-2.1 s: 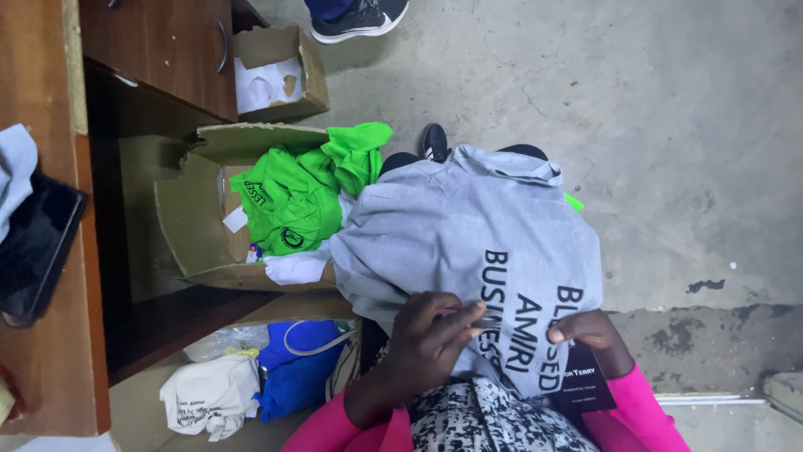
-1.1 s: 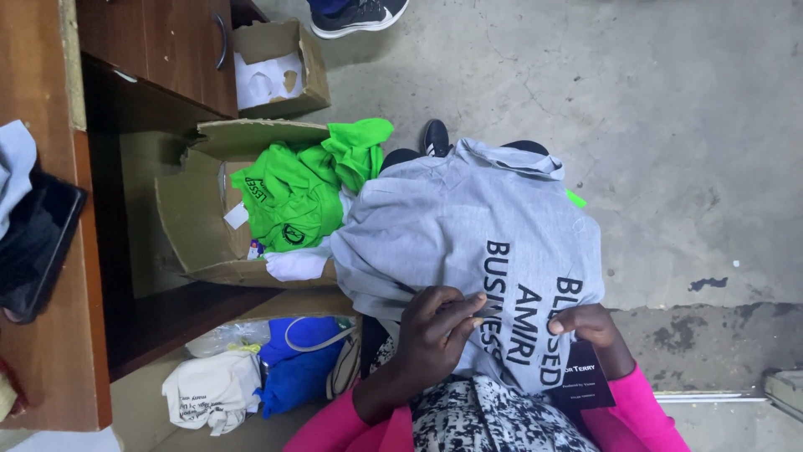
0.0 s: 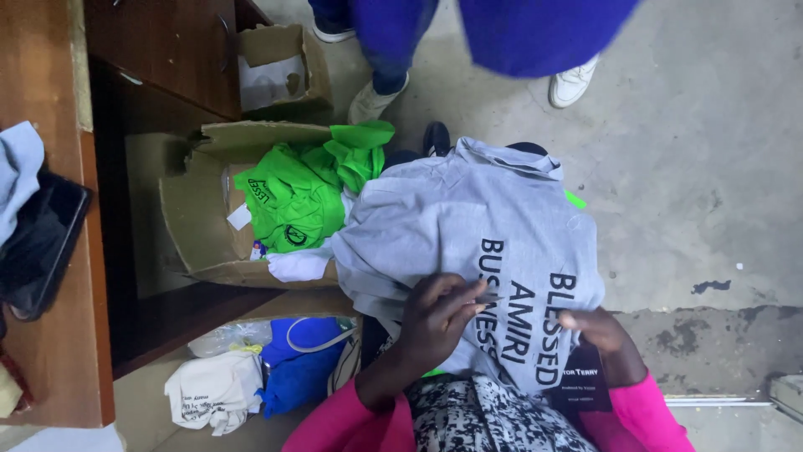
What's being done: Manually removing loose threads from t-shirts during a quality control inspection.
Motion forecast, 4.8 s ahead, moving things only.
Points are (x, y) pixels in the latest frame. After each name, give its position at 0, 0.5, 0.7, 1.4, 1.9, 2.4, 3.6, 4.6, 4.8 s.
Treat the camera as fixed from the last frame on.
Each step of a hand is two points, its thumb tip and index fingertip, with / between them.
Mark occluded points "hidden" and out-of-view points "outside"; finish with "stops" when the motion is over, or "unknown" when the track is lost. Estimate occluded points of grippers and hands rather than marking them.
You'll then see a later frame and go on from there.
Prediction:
small thread snips: (483, 299) (482, 305) (487, 305) (484, 311) (484, 309) (481, 308) (477, 303) (477, 318) (476, 320)
left hand: (481, 302)/(485, 286) (478, 307)/(480, 285) (484, 313)/(491, 290) (477, 315)/(487, 293) (474, 314)/(488, 292) (471, 312)/(487, 292) (473, 303)/(487, 291) (477, 326)/(483, 303) (475, 328)/(481, 305)
right hand: (559, 320)/(544, 316) (558, 323)/(536, 312) (565, 307)/(541, 295) (581, 333)/(567, 323) (576, 333)/(572, 324) (577, 332)/(571, 324) (566, 331)/(561, 323) (578, 327)/(566, 316) (581, 330)/(569, 315)

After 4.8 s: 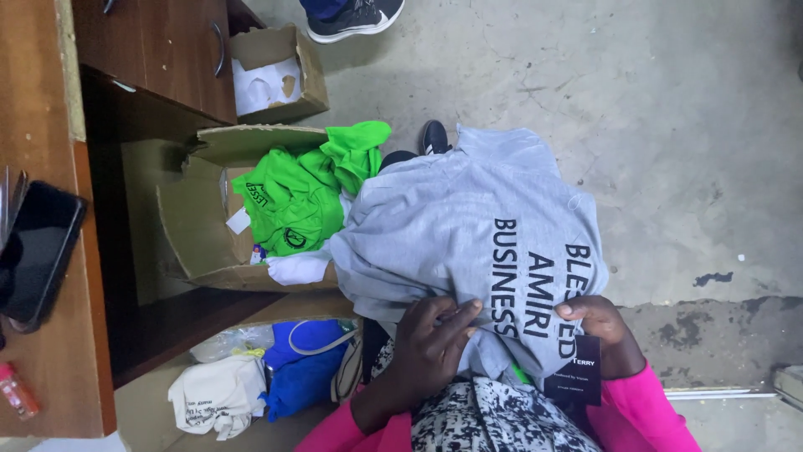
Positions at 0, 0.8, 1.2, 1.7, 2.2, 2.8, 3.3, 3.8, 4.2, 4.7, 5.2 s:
small thread snips: (470, 319) (474, 318) (480, 311) (475, 307) (480, 313) (479, 314) (479, 309) (481, 292) (479, 275) (482, 312) (477, 304)
left hand: (470, 326)/(475, 303) (471, 326)/(479, 302) (471, 315)/(478, 303) (473, 310)/(477, 294) (475, 319)/(484, 298) (473, 320)/(485, 299) (475, 310)/(484, 296) (476, 299)/(480, 279) (482, 281)/(482, 257) (484, 319)/(491, 294) (471, 310)/(483, 290)
right hand: (578, 325)/(566, 310) (582, 326)/(562, 314) (576, 327)/(565, 313) (564, 301)/(540, 297) (569, 301)/(563, 283) (572, 303)/(563, 285) (568, 292)/(560, 285) (581, 298)/(544, 287) (533, 331)/(517, 295) (553, 311)/(530, 264) (551, 314)/(535, 279)

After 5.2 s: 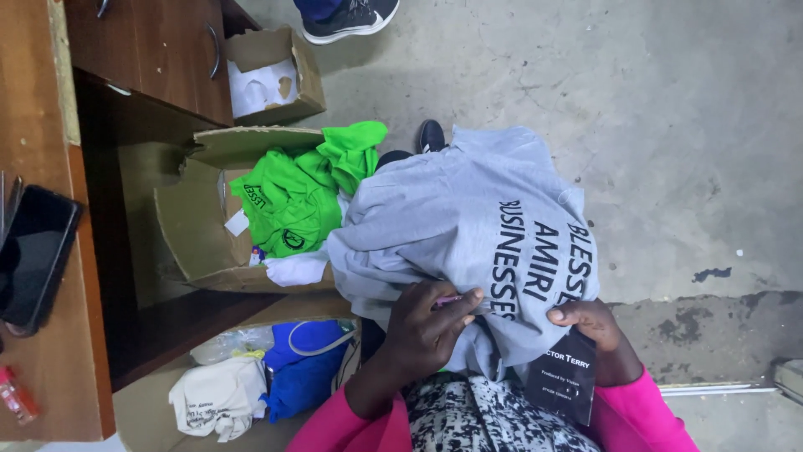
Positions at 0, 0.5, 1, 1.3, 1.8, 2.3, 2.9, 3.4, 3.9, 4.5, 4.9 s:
small thread snips: (472, 306) (475, 308) (474, 302) (470, 305) (486, 345) (511, 380) (475, 295) (472, 303) (477, 299) (476, 306) (476, 305)
left hand: (466, 312)/(477, 292) (476, 313)/(483, 291) (473, 305)/(478, 293) (474, 308)/(478, 294) (506, 354)/(486, 290) (520, 392)/(536, 338) (472, 307)/(474, 279) (476, 309)/(475, 290) (477, 303)/(477, 286) (471, 310)/(477, 291) (474, 312)/(478, 288)
right hand: (546, 315)/(530, 280) (554, 325)/(544, 303) (558, 323)/(553, 311) (549, 308)/(542, 299) (565, 297)/(538, 277) (588, 266)/(536, 265) (570, 279)/(539, 270) (570, 278)/(532, 271) (571, 277)/(536, 264) (573, 298)/(573, 263) (574, 296)/(576, 263)

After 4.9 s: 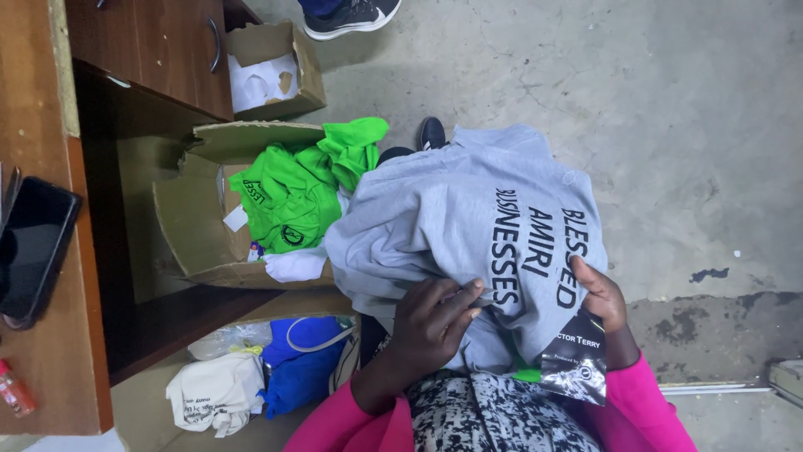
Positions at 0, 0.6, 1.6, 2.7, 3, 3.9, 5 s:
small thread snips: (477, 300) (480, 300) (479, 303) (481, 294) (477, 290) (486, 315) (468, 299)
left hand: (475, 307)/(479, 282) (474, 308)/(483, 284) (475, 310)/(479, 285) (476, 305)/(486, 284) (475, 310)/(482, 293) (492, 341)/(503, 307) (472, 306)/(477, 282)
right hand: (573, 294)/(576, 261) (573, 295)/(577, 265) (577, 270)/(549, 262) (552, 290)/(552, 257) (532, 293)/(523, 271) (540, 320)/(520, 299) (528, 296)/(517, 271)

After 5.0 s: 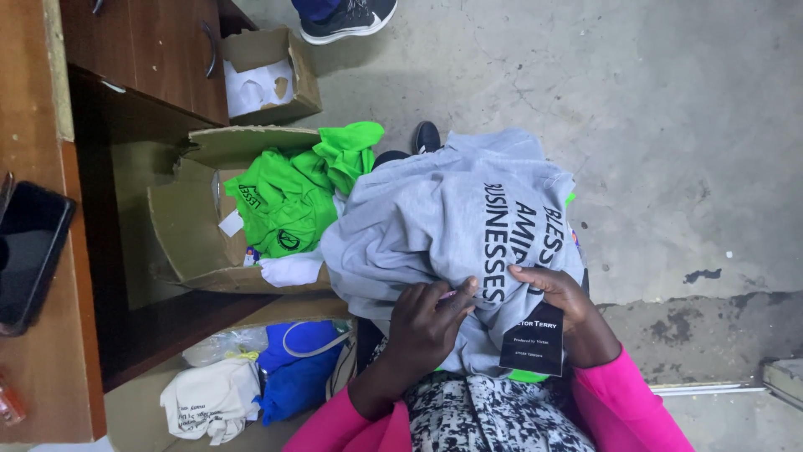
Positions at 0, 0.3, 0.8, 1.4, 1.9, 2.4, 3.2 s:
grey printed t-shirt: (457, 244) (456, 244) (458, 243) (453, 242) (453, 242) (476, 274) (562, 197)
green polo shirt: (302, 191) (302, 191) (302, 191) (302, 191) (302, 191) (302, 191) (306, 214)
left hand: (469, 305)/(474, 280) (473, 307)/(477, 282) (476, 302)/(482, 284) (462, 299)/(474, 280) (455, 300)/(474, 282) (487, 304)/(478, 267) (376, 196)/(379, 188)
right hand: (524, 295)/(514, 270) (525, 294)/(514, 270) (539, 265)/(525, 273) (523, 307)/(517, 276) (529, 295)/(520, 277) (551, 323)/(533, 306) (512, 358)/(505, 302)

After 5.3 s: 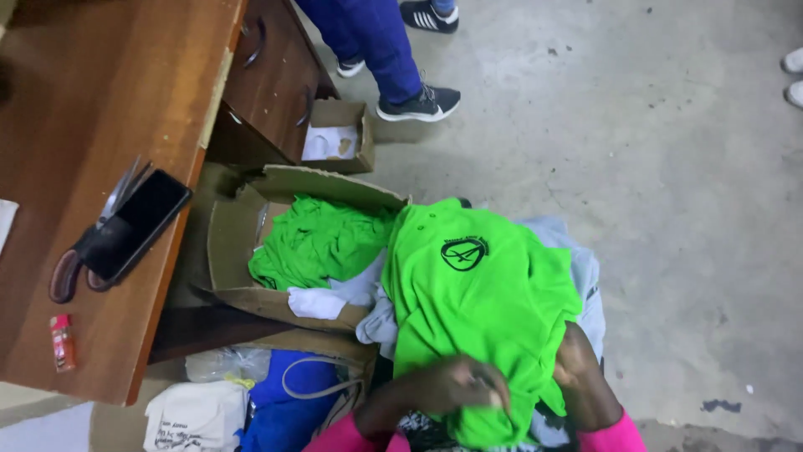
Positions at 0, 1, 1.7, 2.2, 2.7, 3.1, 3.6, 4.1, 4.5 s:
small thread snips: (484, 383) (523, 428) (520, 366) (519, 369) (519, 369) (519, 370) (523, 367) (518, 363) (520, 361)
green polo shirt: (477, 314) (491, 333) (505, 334) (507, 327) stops
left hand: (503, 414)/(511, 416) (501, 418)/(526, 409) (523, 384)/(523, 341) (519, 384)/(522, 348) (521, 383)/(520, 350) (518, 384)/(520, 350) (520, 382)/(521, 348) (514, 375)/(514, 345) (516, 373)/(520, 346)

